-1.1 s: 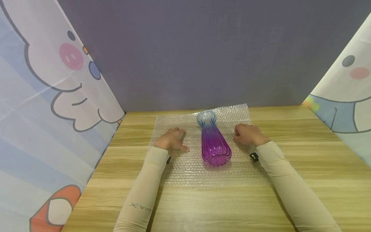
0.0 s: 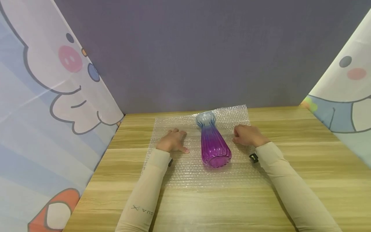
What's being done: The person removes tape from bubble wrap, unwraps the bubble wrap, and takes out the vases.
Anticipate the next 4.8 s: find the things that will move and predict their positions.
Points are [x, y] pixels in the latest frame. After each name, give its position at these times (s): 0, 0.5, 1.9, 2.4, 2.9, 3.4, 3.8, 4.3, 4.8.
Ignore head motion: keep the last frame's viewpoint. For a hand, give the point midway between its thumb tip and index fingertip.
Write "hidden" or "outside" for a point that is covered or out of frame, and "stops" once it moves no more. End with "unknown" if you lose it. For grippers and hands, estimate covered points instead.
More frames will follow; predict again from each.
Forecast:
right hand: [238, 140] [236, 140] [212, 131] [212, 133] [211, 135] [211, 134] [211, 135] [213, 134] [214, 133]

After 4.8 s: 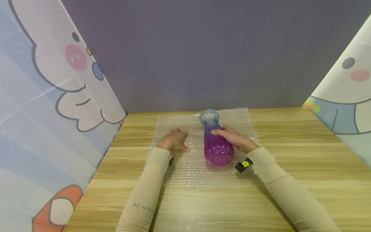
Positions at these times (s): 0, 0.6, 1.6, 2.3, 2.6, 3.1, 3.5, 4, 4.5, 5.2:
purple and blue glass vase: [216, 139] [217, 136] [218, 132] [220, 129] [221, 129] [222, 128] [225, 127] [227, 125] [228, 124] [231, 121]
right hand: [216, 133] [217, 130] [220, 127] [222, 126] [222, 126] [222, 125] [225, 124] [228, 122] [230, 121] [233, 118]

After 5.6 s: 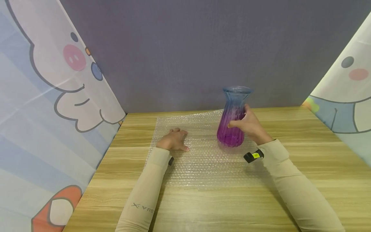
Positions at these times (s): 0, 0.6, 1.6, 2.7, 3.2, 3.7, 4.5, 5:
purple and blue glass vase: [234, 118] [237, 116] [241, 113] [246, 110] [248, 109] [251, 108] [255, 107] [260, 106]
right hand: [235, 116] [239, 114] [243, 114] [248, 110] [250, 110] [252, 110] [257, 109] [262, 109]

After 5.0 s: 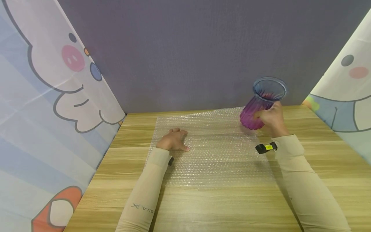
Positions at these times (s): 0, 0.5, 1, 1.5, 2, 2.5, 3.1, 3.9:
purple and blue glass vase: [260, 105] [265, 104] [269, 105] stops
right hand: [262, 109] [267, 108] [273, 107] [276, 108] [276, 110] [277, 109] [274, 107] [273, 106]

